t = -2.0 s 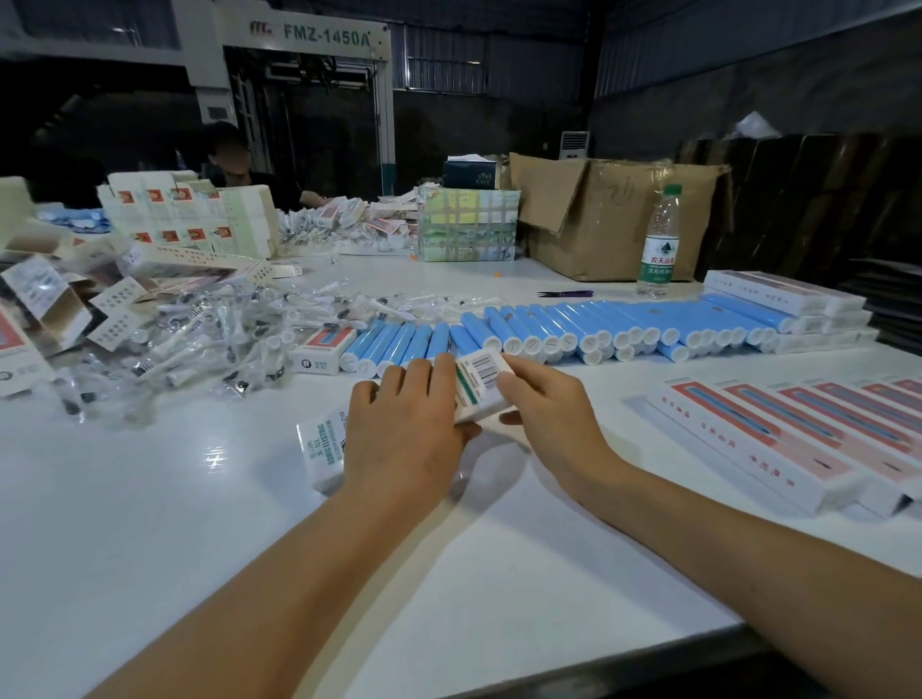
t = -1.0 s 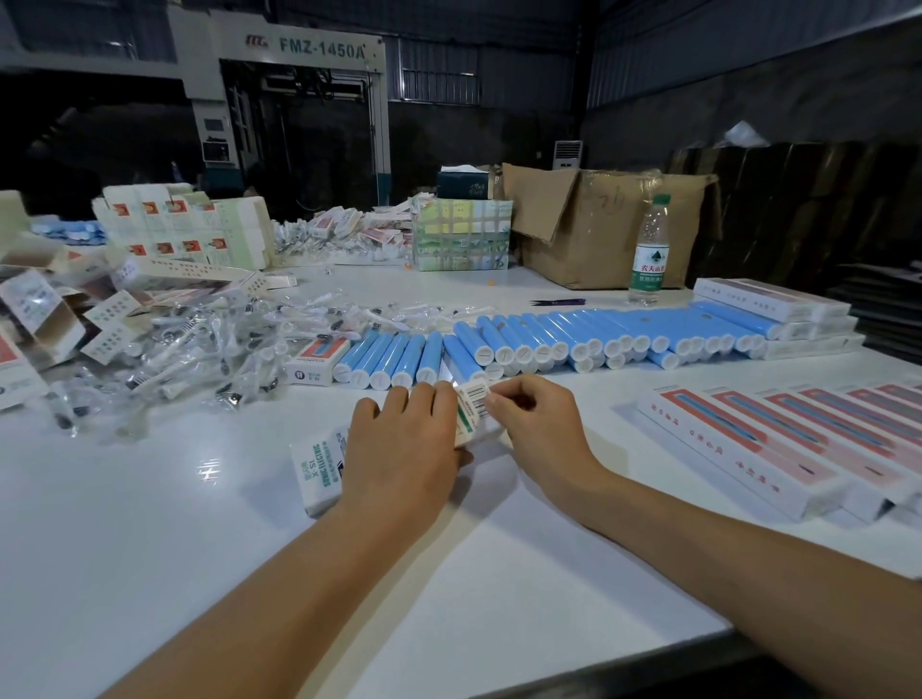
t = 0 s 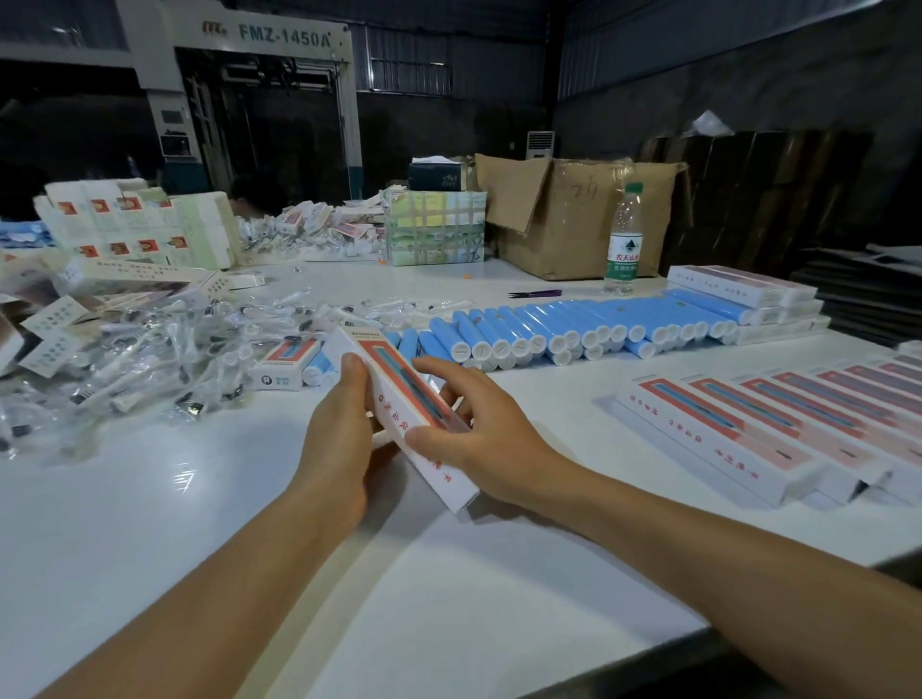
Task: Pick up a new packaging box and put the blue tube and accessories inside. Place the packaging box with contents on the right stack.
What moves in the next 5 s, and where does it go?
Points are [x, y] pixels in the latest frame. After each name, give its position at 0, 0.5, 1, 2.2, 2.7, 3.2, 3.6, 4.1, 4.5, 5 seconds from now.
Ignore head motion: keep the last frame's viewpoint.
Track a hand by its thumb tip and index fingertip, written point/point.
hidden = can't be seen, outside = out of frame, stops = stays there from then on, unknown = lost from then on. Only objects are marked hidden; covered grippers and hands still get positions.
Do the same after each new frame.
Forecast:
white and red toothbrush box: [405, 415] [708, 438] [873, 423] hidden hidden hidden [733, 410] stops
white and red toothbrush box: outside outside outside outside [58, 403] [213, 432] [358, 458] [386, 445] [391, 449] [386, 454]
right hand: [399, 427]/[404, 353] [619, 441]/[618, 403] [665, 393]/[659, 385] unknown

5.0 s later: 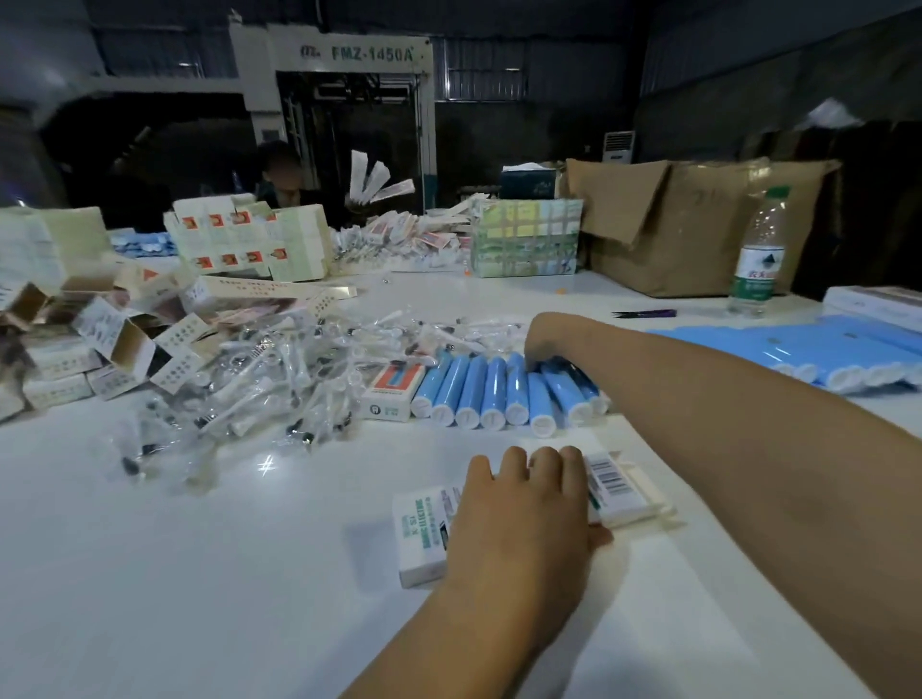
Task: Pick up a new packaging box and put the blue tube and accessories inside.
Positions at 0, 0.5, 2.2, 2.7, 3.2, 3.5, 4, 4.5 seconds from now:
white and red toothbrush box: [521, 515] [504, 500] hidden hidden hidden [523, 499] [547, 504] [523, 489]
blue tube with white cap: [576, 380] [708, 336] hidden hidden hidden hidden hidden hidden
brush head in clear wrapper: hidden hidden hidden hidden hidden [697, 417] [663, 441] hidden
left hand: [602, 530]/[561, 462] [605, 487]/[563, 402] unknown
right hand: [536, 366]/[547, 367] [744, 291]/[767, 282] unknown

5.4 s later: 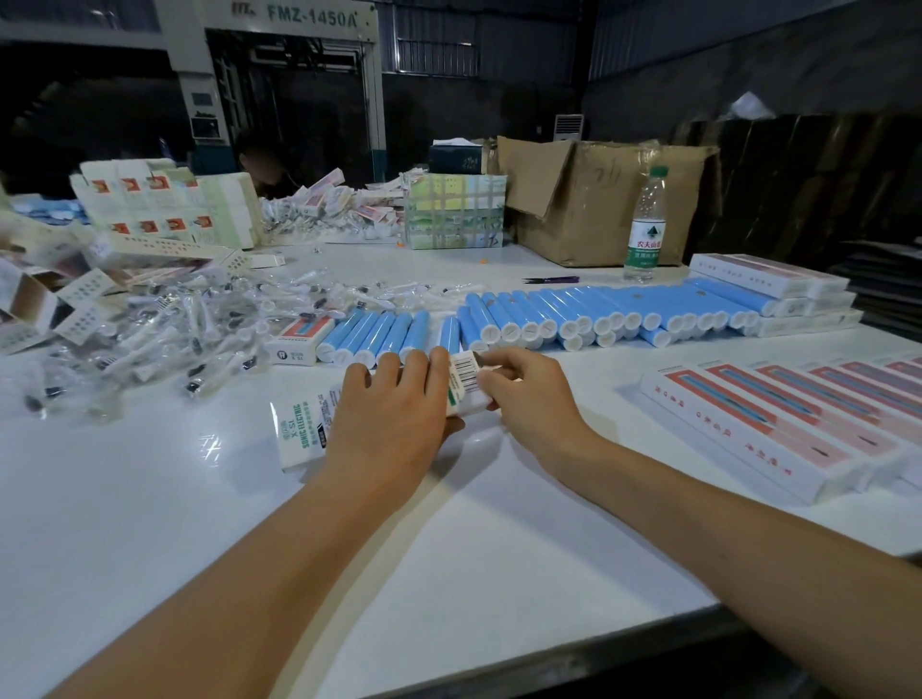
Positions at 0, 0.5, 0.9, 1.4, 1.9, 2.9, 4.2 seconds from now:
white and red toothbrush box: [385, 411] [383, 407] [401, 414] [390, 421] [384, 421] [388, 415] [368, 424]
left hand: [447, 424]/[417, 360] [461, 391]/[420, 323] [468, 407]/[428, 353] [472, 404]/[445, 331] [458, 415]/[430, 357] [460, 400]/[431, 341] [462, 397]/[425, 317]
right hand: [479, 370]/[464, 354] [481, 342]/[495, 305] [475, 356]/[471, 352] [473, 368]/[463, 384] [468, 354]/[447, 352] [488, 369]/[460, 348] [465, 368]/[477, 384]

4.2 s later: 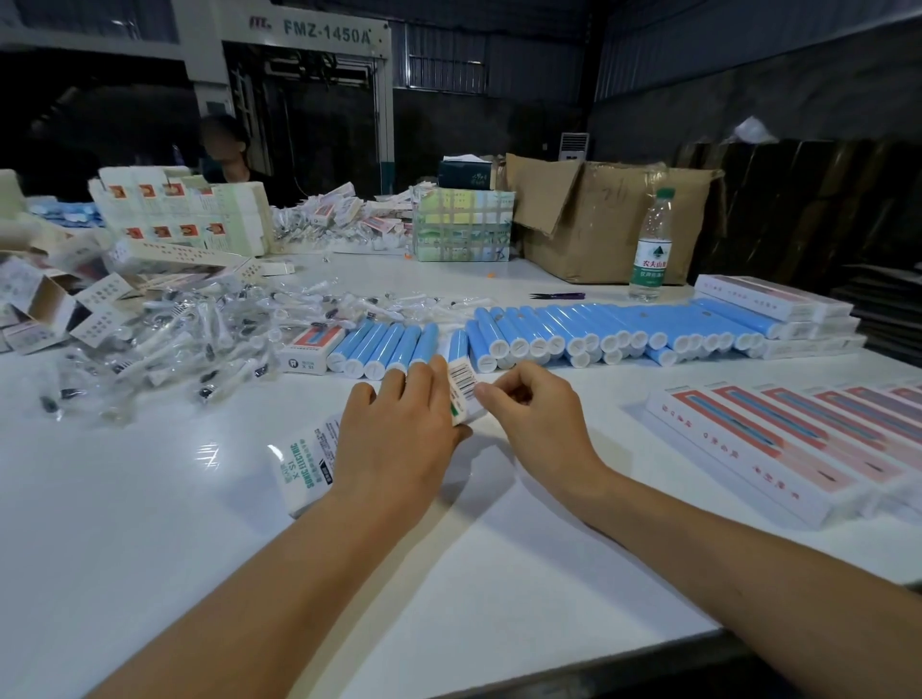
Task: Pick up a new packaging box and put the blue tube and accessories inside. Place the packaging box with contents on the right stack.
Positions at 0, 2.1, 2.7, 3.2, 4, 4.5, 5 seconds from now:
white and red toothbrush box: [382, 435] [782, 446] [683, 405] stops
white and red toothbrush box: hidden hidden hidden outside hidden hidden [132, 348]
left hand: [472, 411]/[438, 331] [434, 408]/[443, 411] [470, 434]/[467, 459] unknown
right hand: [476, 382]/[488, 399] [703, 420]/[703, 388] [474, 426]/[467, 442] unknown

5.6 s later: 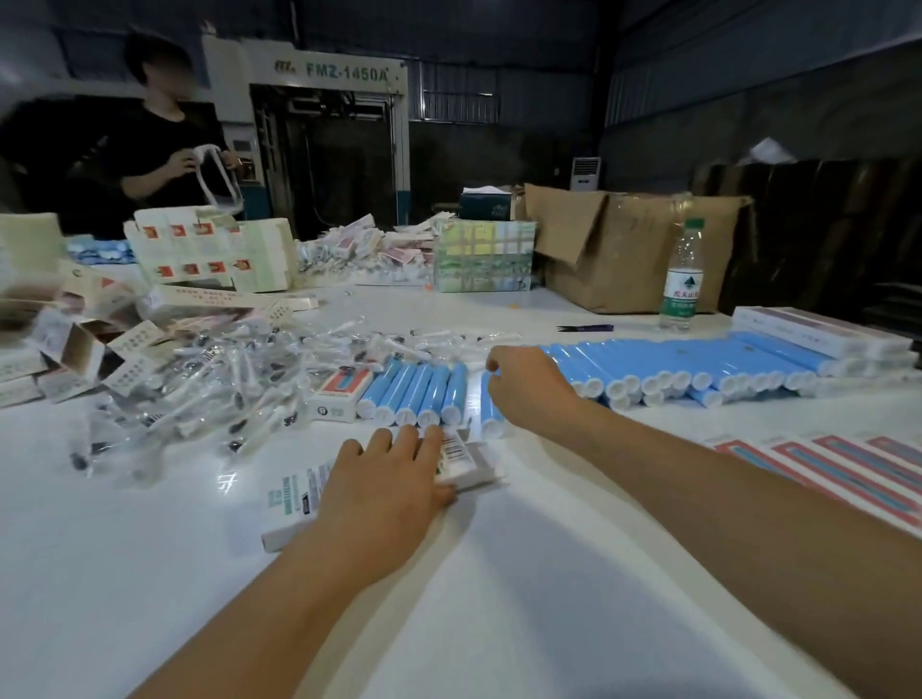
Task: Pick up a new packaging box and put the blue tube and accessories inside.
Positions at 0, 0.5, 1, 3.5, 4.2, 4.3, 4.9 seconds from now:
white and red toothbrush box: [377, 489] [369, 489] [396, 480] hidden [408, 488] [419, 489] [405, 478]
blue tube with white cap: [491, 402] [479, 399] [559, 402] hidden hidden hidden hidden
left hand: [455, 473]/[437, 409] [445, 470]/[429, 405] [484, 466]/[464, 393] unknown
right hand: [508, 377]/[494, 380] [470, 376]/[473, 374] [561, 384]/[582, 381] unknown

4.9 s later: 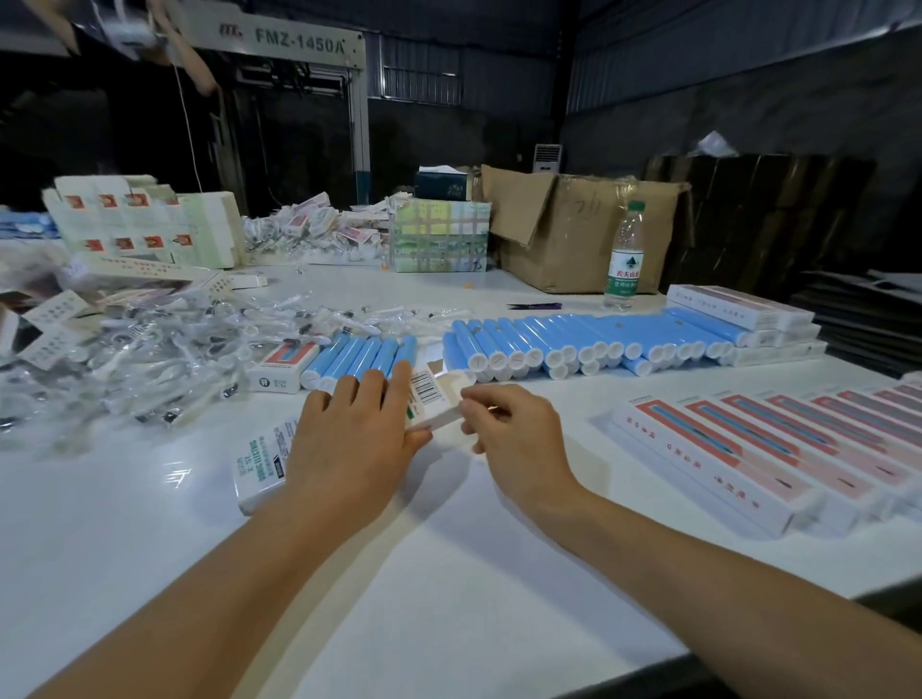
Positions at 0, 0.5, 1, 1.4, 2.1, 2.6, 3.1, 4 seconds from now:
white and red toothbrush box: [349, 438] [350, 446] [357, 451] [366, 456] [376, 449] [369, 450] [370, 452] [348, 452]
left hand: [430, 415]/[401, 346] [443, 425]/[417, 350] [445, 440]/[421, 366] [457, 437]/[434, 363] [454, 430]/[427, 354] [442, 429]/[429, 355] [443, 450]/[419, 372] [440, 427]/[409, 344]
right hand: [467, 400]/[455, 397] [469, 411]/[454, 406] [459, 405]/[449, 407] [464, 406]/[447, 416] [456, 394]/[443, 397] [458, 397]/[428, 403] [463, 405]/[433, 407] [447, 406]/[453, 424]

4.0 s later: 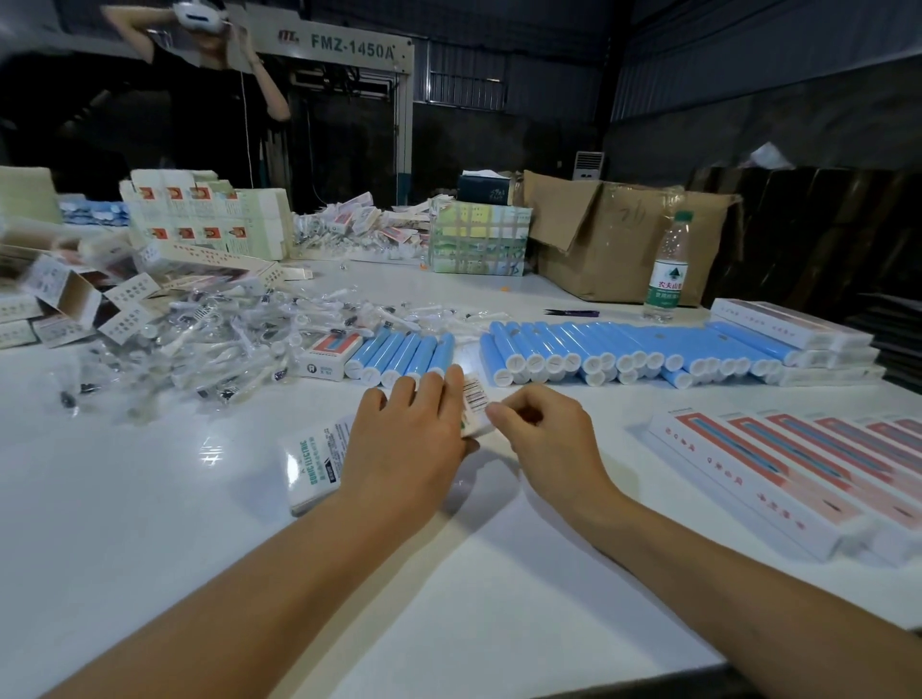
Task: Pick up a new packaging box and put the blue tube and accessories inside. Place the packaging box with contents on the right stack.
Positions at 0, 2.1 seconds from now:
left hand: [479, 424]/[455, 341] [463, 408]/[466, 447]
right hand: [488, 404]/[493, 422] [574, 411]/[558, 412]

